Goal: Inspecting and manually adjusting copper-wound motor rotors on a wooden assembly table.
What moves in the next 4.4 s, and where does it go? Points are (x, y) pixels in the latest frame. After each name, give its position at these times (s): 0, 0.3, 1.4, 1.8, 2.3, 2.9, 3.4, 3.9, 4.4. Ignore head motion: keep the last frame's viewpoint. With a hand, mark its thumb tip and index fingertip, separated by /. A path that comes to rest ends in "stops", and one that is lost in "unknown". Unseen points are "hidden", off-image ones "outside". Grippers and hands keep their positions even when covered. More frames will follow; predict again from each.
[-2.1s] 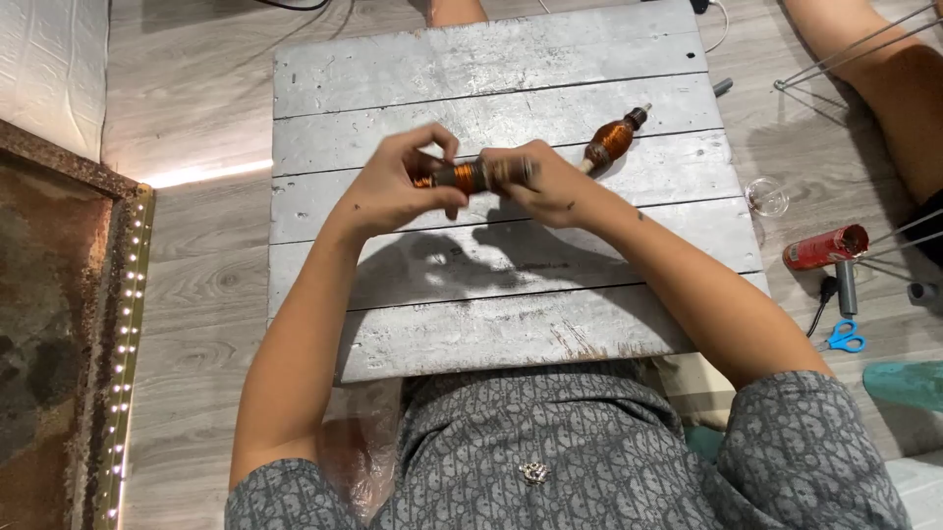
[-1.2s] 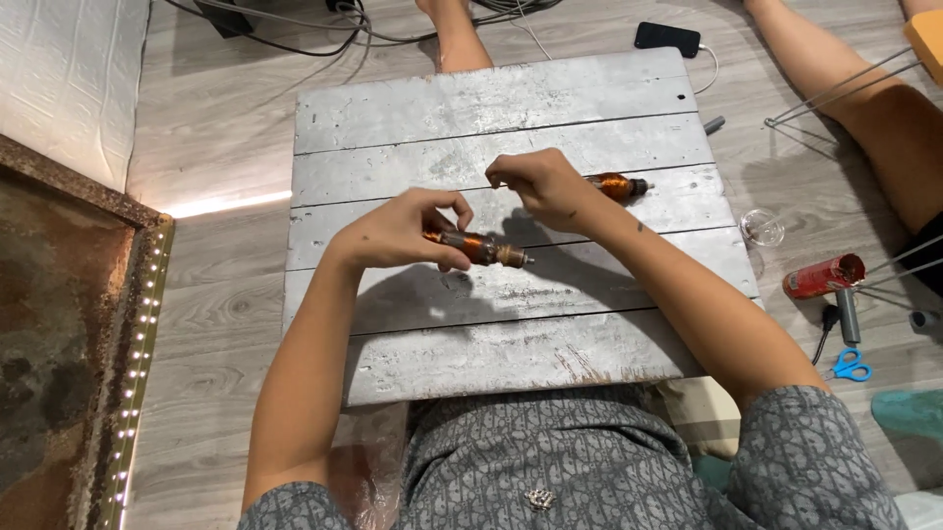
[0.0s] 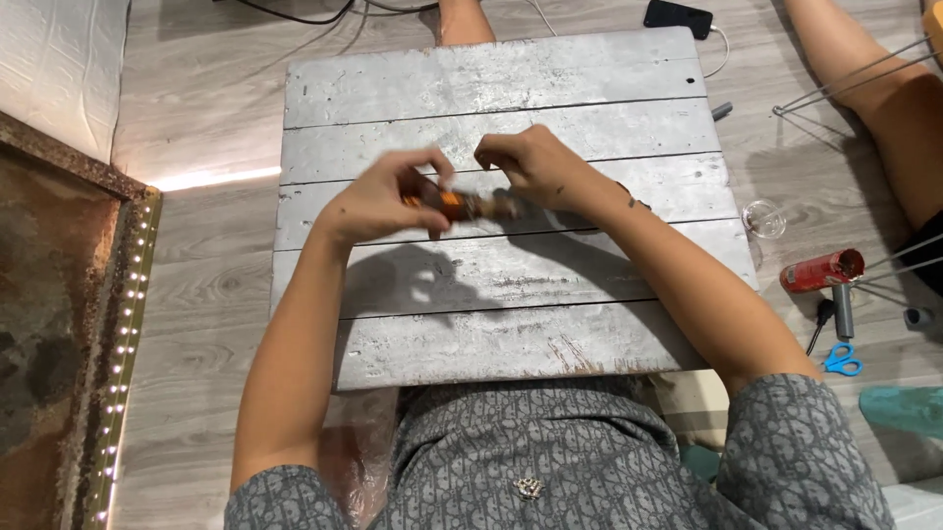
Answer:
slim copper-wound motor rotor: (449, 205) (441, 155) (458, 185) (443, 171) (457, 145) (451, 159) (472, 175) (460, 149) (460, 148)
left hand: (449, 228)/(444, 185) (458, 173)/(435, 143) (465, 221)/(450, 169) (454, 192)/(437, 161) (473, 173)/(442, 140) (461, 178)/(442, 148) (483, 197)/(460, 163) (471, 177)/(456, 88) (465, 152)/(474, 126)
right hand: (497, 153)/(473, 158) (481, 149)/(470, 164) (474, 174)/(474, 164) (474, 170)/(471, 178) (487, 162)/(481, 184) (480, 173)/(485, 187) (492, 176)/(502, 198) (486, 173)/(482, 178) (488, 169)/(474, 159)

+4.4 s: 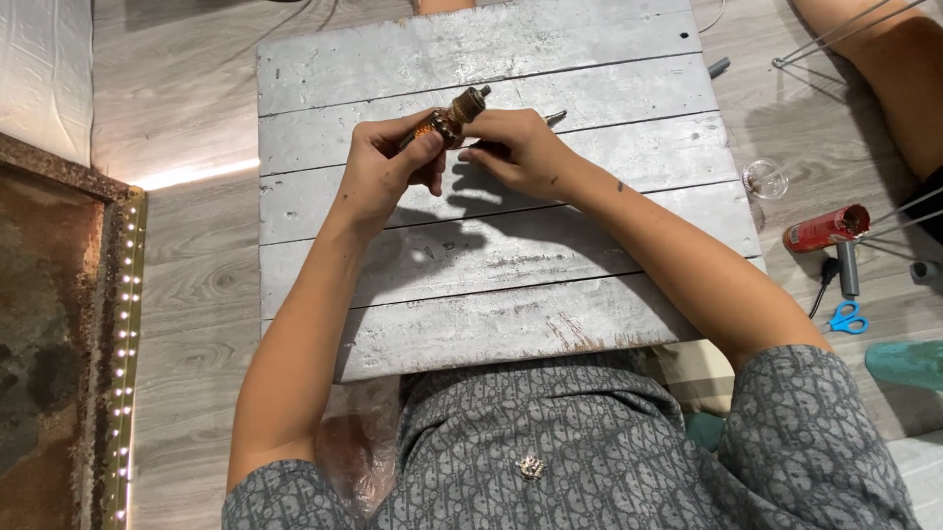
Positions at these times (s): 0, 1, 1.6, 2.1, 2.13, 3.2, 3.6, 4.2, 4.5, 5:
slim copper-wound motor rotor: (435, 130) (418, 123) (394, 118) (395, 121) (392, 117) (354, 104) (287, 93) (263, 90) (245, 89) (425, 120)
bulbous copper-wound motor rotor: (528, 125) (512, 126) (512, 125) (523, 109) (525, 103) (550, 170) (582, 93) (572, 112) (587, 88) (597, 92)
left hand: (440, 133)/(449, 104) (408, 95)/(438, 120) (373, 86)/(412, 106) (378, 86)/(414, 110) (376, 86)/(412, 109) (341, 74)/(371, 94) (250, 70)/(292, 73) (229, 69)/(269, 70) (207, 70)/(252, 68) (455, 117)/(454, 120)
right hand: (468, 149)/(452, 140) (505, 150)/(501, 81) (505, 147)/(498, 112) (508, 129)/(512, 92) (511, 125)/(513, 87) (544, 199)/(519, 163) (564, 111)/(560, 68) (585, 127)/(553, 99) (579, 113)/(576, 59) (472, 167)/(470, 128)

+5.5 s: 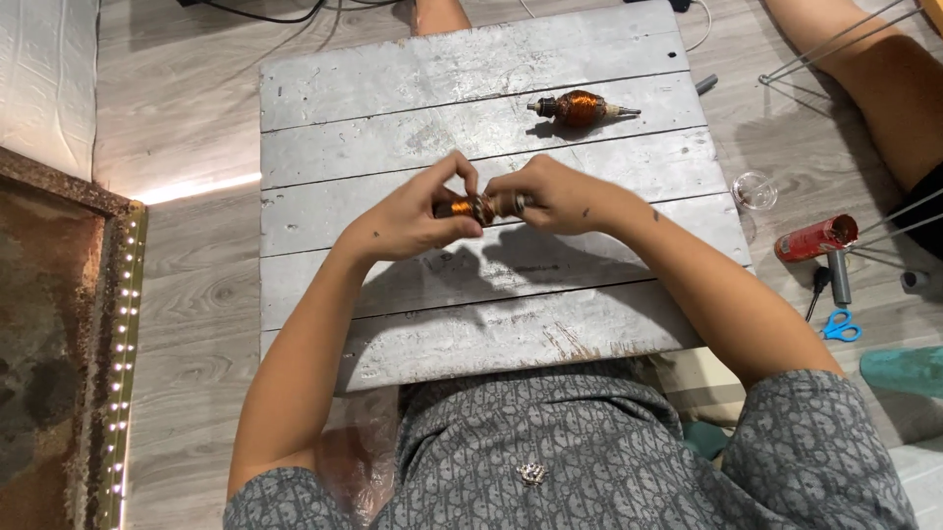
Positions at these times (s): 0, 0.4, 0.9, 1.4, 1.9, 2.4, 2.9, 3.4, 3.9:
slim copper-wound motor rotor: (460, 208) (467, 201) (452, 234) (422, 165) (414, 167) (409, 204) (358, 124) (413, 144) (425, 203)
left hand: (485, 229)/(479, 192) (481, 212)/(473, 188) (451, 240)/(456, 214) (417, 178)/(418, 148) (412, 179)/(404, 158) (401, 214)/(401, 195) (345, 146)/(335, 119) (417, 147)/(403, 145) (433, 214)/(416, 203)
right hand: (504, 200)/(481, 199) (503, 202)/(486, 209) (480, 217)/(462, 218) (475, 217)/(463, 231) (455, 194)/(423, 189) (421, 145)/(419, 148) (427, 172)/(426, 186) (438, 154)/(441, 161) (436, 130)/(440, 145)

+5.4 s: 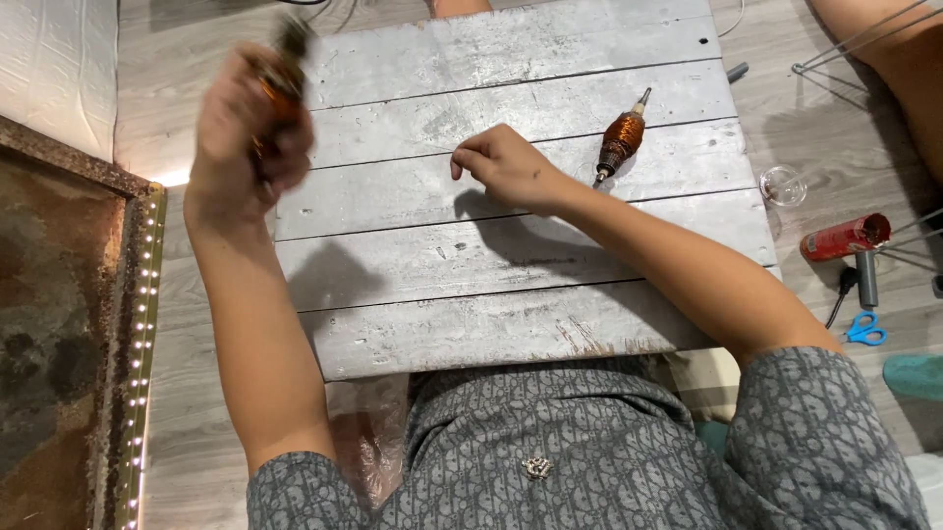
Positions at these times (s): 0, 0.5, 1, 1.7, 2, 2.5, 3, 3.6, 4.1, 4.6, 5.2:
slim copper-wound motor rotor: (277, 100) (437, 176) (388, 130) (401, 129) (432, 198) (401, 123) (426, 165) (440, 205) (412, 131) (447, 207) (433, 176)
left hand: (234, 81)/(281, 73) (452, 188)/(432, 160) (387, 163)/(374, 118) (404, 155)/(375, 131) (419, 221)/(411, 197) (394, 148)/(375, 126) (427, 181)/(417, 173) (430, 219)/(423, 198) (410, 148)/(390, 126) (441, 224)/(435, 205) (430, 199)/(422, 169)
right hand: (457, 159)/(455, 186) (456, 66)/(453, 96) (458, 204)/(459, 228) (443, 181)/(447, 205) (450, 157)/(452, 171) (436, 178)/(444, 203) (444, 152)/(457, 166) (453, 137)/(455, 165) (451, 150)/(450, 177) (474, 164)/(466, 169) (464, 172)/(467, 194)

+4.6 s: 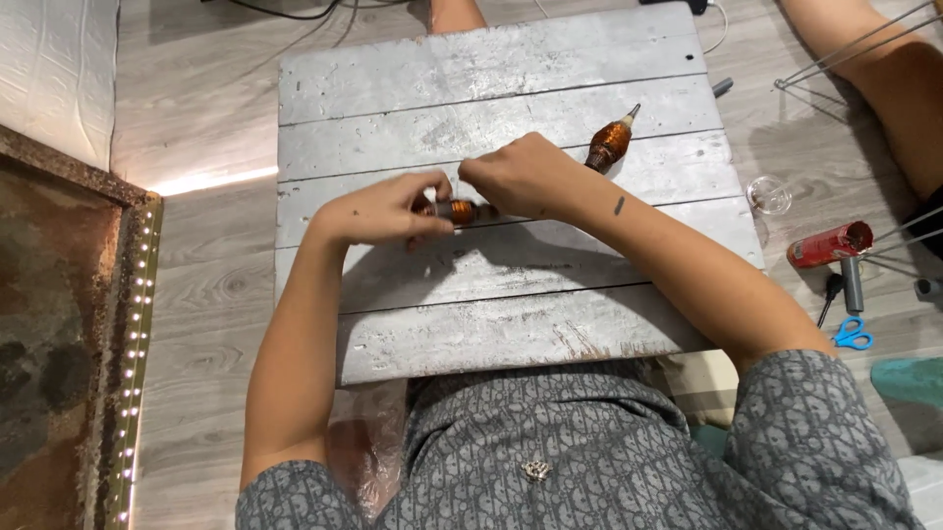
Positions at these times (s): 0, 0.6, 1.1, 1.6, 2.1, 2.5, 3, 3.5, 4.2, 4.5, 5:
slim copper-wound motor rotor: (451, 212) (439, 181) (433, 149) (463, 180) (451, 166) (448, 142) (451, 143) (454, 149) (402, 128) (344, 112) (292, 102)
bulbous copper-wound motor rotor: (610, 143) (610, 143) (610, 143) (610, 143) (610, 143) (610, 143) (610, 143) (610, 143) (586, 161) (591, 148) (590, 142)
left hand: (445, 228)/(439, 210) (436, 203)/(428, 174) (439, 170)/(422, 145) (462, 203)/(466, 156) (460, 187)/(452, 151) (451, 153)/(469, 142) (459, 169)/(461, 127) (469, 169)/(475, 148) (411, 117)/(426, 109) (348, 93)/(361, 88) (280, 86)/(299, 81)
right hand: (478, 170)/(469, 175) (468, 178)/(471, 199) (468, 170)/(455, 176) (482, 148)/(472, 159) (477, 165)/(479, 172) (472, 147)/(482, 178) (475, 146)/(470, 168) (484, 151)/(461, 146) (569, 195)/(552, 145) (569, 168)/(568, 128) (565, 162)/(571, 121)

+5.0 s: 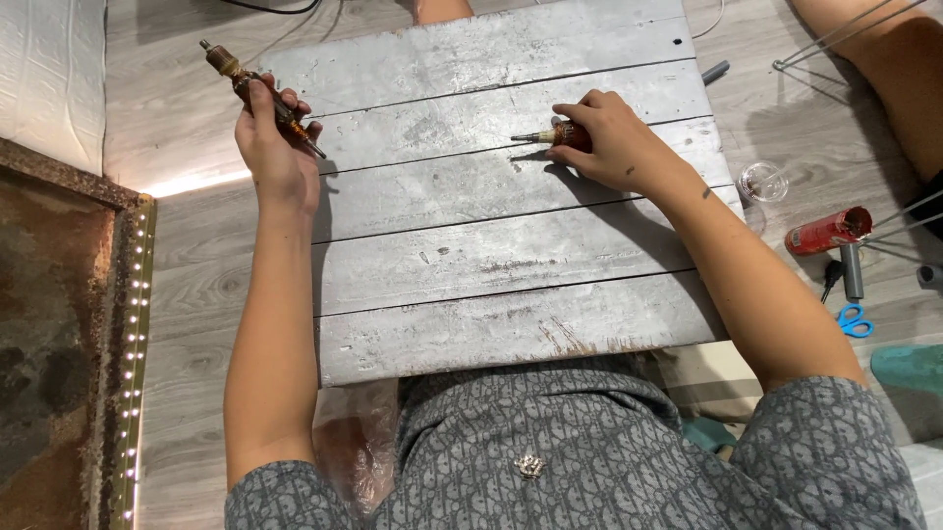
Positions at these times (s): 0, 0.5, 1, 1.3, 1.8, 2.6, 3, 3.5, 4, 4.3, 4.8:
slim copper-wound motor rotor: (265, 102) (252, 103) (269, 97) (388, 104) (450, 125) (487, 197) (502, 207) (452, 154) (491, 231) (474, 184) (457, 153)
bulbous copper-wound motor rotor: (575, 134) (578, 127) (595, 119) (604, 128) stops
left hand: (251, 86)/(273, 80) (238, 87)/(259, 79) (262, 80)/(277, 63) (411, 109)/(418, 94) (473, 140)/(475, 121) (501, 214)/(500, 173) (511, 221)/(497, 190) (441, 162)/(438, 128) (477, 236)/(479, 197) (466, 193)/(460, 156) (445, 165)/(428, 132)
right hand: (552, 155)/(558, 112) (556, 145)/(560, 60) (563, 146)/(567, 59) (497, 175)/(478, 86) (487, 166)/(472, 106) (528, 152)/(522, 152) (515, 170)/(507, 176) (498, 178)/(492, 176) (516, 181)/(515, 192) (497, 185)/(490, 190) (504, 175)/(489, 169)

